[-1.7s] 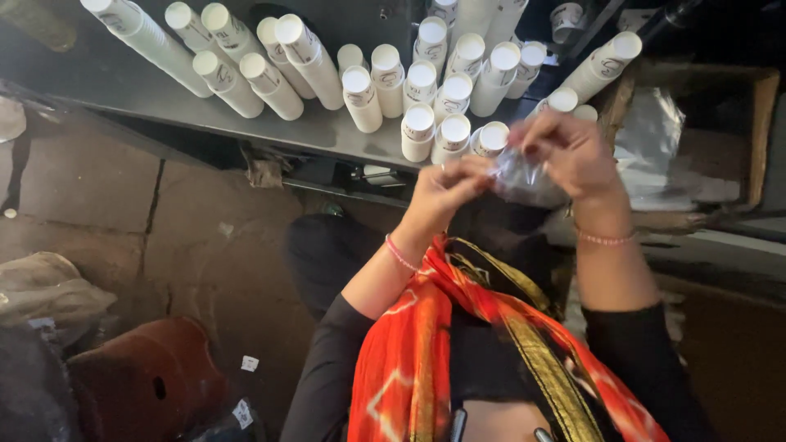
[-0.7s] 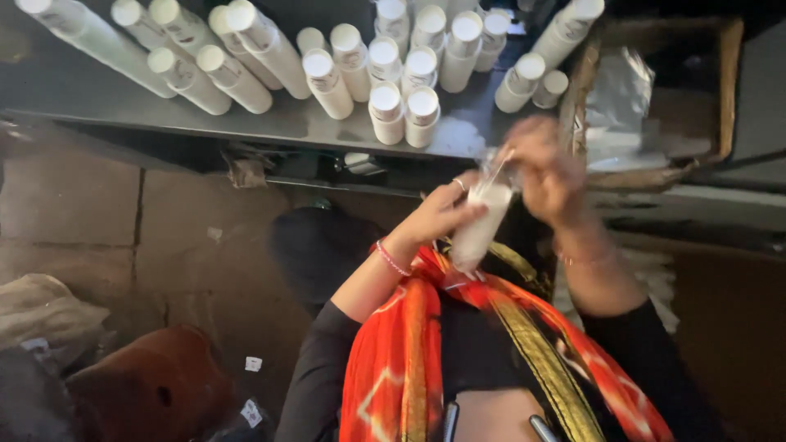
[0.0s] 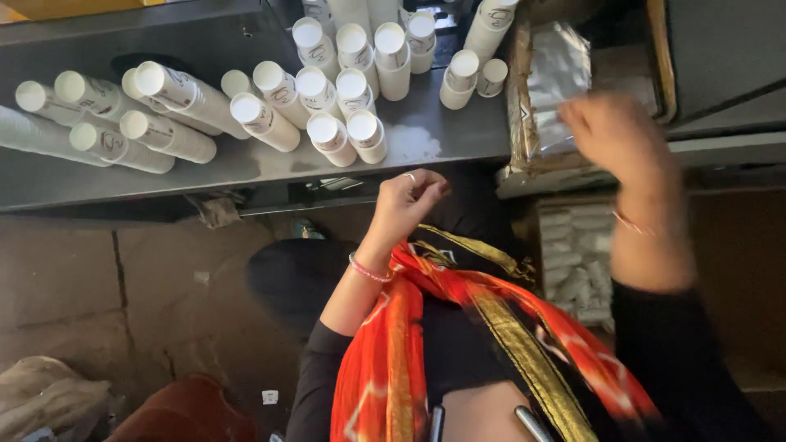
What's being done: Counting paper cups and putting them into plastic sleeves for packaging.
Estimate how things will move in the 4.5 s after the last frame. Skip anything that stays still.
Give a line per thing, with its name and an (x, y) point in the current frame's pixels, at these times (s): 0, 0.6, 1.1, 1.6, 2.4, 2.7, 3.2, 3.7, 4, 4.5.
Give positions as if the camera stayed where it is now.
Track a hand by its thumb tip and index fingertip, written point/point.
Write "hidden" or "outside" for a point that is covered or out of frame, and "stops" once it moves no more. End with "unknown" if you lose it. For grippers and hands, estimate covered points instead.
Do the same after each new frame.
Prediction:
stack of white paper cups: (393, 63) (393, 63) (393, 63) (415, 138) (422, 122) (422, 122) (422, 122) (432, 227) (440, 243) (558, 210)
clear plastic sleeve: hidden (532, 138) (444, 228) (450, 236) (478, 217) (470, 181) (457, 121) (432, 235) (444, 231) (558, 210)
left hand: (440, 186)/(444, 183) (445, 170)/(446, 165) (429, 189)/(427, 196) (450, 214)/(443, 216) (446, 189)/(456, 179) (473, 220)/(470, 214) (407, 151)/(415, 144) (408, 167)/(408, 159) (443, 217)/(446, 191) (435, 205)/(435, 192)
right hand: (566, 112)/(571, 114) (542, 126)/(537, 114) (438, 119)/(447, 116) (431, 143)/(431, 112) (481, 175)/(483, 184) (444, 165)/(456, 163) (441, 95)/(444, 95) (426, 172)/(425, 169) (459, 170)/(461, 162) (553, 215)/(566, 200)

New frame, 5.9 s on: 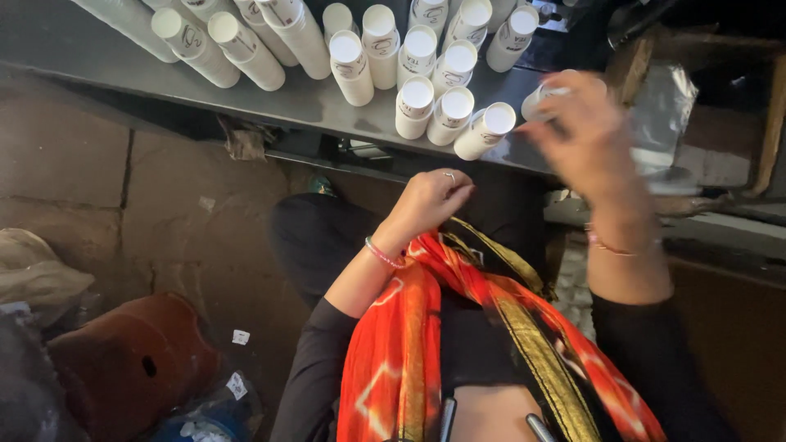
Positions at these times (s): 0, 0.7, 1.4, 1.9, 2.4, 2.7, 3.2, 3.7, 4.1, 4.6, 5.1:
stack of white paper cups: (484, 131) (484, 131) (484, 131) (484, 131) (484, 131) (484, 131) (484, 131) (481, 185) (491, 260) (530, 240) hidden
clear plastic sleeve: hidden (663, 94) (498, 224) (495, 243) (491, 225) (507, 232) (514, 176) (484, 191) (487, 250) (522, 239) hidden
left hand: (469, 191)/(468, 185) (468, 171)/(465, 172) (490, 188)/(510, 174) (482, 190)/(505, 168) (481, 190)/(495, 170) (482, 198)/(478, 205) (479, 179)/(483, 179) (453, 171)/(453, 166) (481, 185)/(483, 175) (510, 227)/(511, 210) (493, 189)/(497, 190)
right hand: (532, 122)/(549, 109) (672, 107)/(671, 99) (520, 212)/(524, 203) (501, 198)/(497, 187) (492, 197)/(494, 194) (509, 192)/(510, 201) (519, 138)/(521, 141) (485, 143)/(488, 139) (494, 199)/(492, 196) (537, 250)/(547, 235) (635, 102)/(638, 87)

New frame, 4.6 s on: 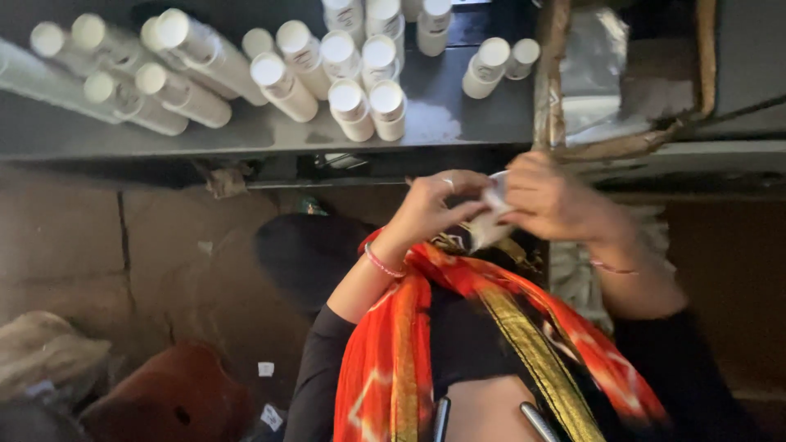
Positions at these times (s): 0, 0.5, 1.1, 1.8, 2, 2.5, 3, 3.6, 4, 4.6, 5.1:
stack of white paper cups: (381, 60) (381, 60) (381, 60) (381, 60) (381, 60) (410, 85) (407, 129) (407, 129) (407, 129) (458, 174) (458, 254)
clear plastic sleeve: hidden (602, 24) (522, 137) (460, 181) (451, 190) (458, 209) (477, 215) (464, 221) (456, 195) (481, 182) (485, 217)
left hand: (477, 206)/(475, 189) (456, 172)/(461, 172) (474, 153)/(471, 137) (429, 161)/(434, 158) (436, 169)/(436, 170) (443, 191)/(441, 192) (454, 205)/(474, 178) (458, 197)/(449, 201) (425, 169)/(429, 169) (435, 143)/(434, 136) (492, 205)/(489, 164)
right hand: (508, 224)/(514, 206) (582, 55)/(582, 40) (549, 140)/(543, 130) (489, 175)/(501, 168) (461, 179)/(468, 176) (425, 93)/(425, 74) (469, 161)/(467, 139) (452, 181)/(459, 180) (450, 125)/(452, 129) (456, 116)/(455, 108) (486, 133)/(494, 133)

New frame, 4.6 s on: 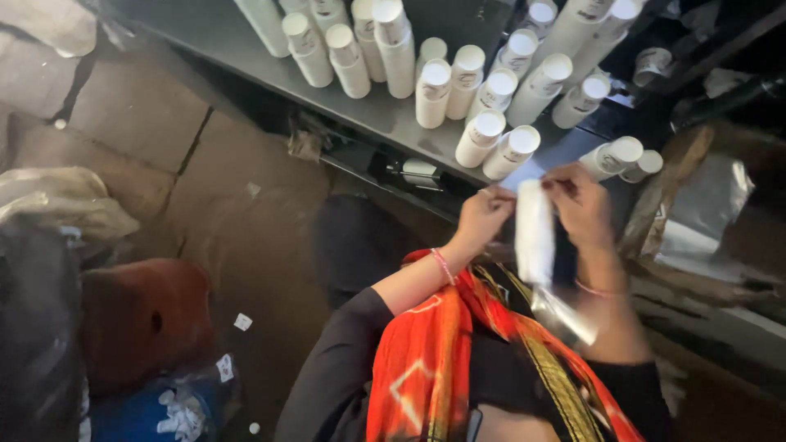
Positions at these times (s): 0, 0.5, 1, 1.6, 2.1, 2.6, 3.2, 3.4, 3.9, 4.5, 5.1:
stack of white paper cups: (534, 233) (531, 293) (659, 340) hidden hidden hidden hidden hidden hidden hidden hidden
stack of white paper cups: (538, 90) (538, 90) (538, 90) (538, 85) (534, 168) (534, 168) (534, 168) (534, 168) (534, 168) (507, 247) (502, 286)
clear plastic sleeve: (540, 252) (550, 278) (660, 343) hidden hidden hidden hidden hidden hidden hidden hidden
clear plastic sleeve: hidden hidden (487, 269) (489, 264) (490, 269) (511, 232) (525, 254) (532, 270) (561, 214) (502, 258) (499, 291)
left hand: (513, 201)/(514, 196) (559, 271)/(566, 237) (531, 231)/(533, 225) (515, 223)/(515, 225) (519, 226)/(518, 225) (498, 197)/(501, 196) (512, 227)/(515, 222) (517, 242)/(501, 244) (505, 196)/(513, 195) (497, 202)/(500, 198) (532, 276)/(523, 260)
right hand: (547, 186)/(549, 179) (594, 206)/(600, 210) (648, 305)/(664, 295) (538, 88)/(559, 68) (555, 192)/(572, 177) (538, 241)/(534, 243) (539, 227)/(529, 233) (524, 237)/(528, 238) (573, 177)/(573, 176) (529, 190)/(532, 186) (526, 279)/(544, 262)

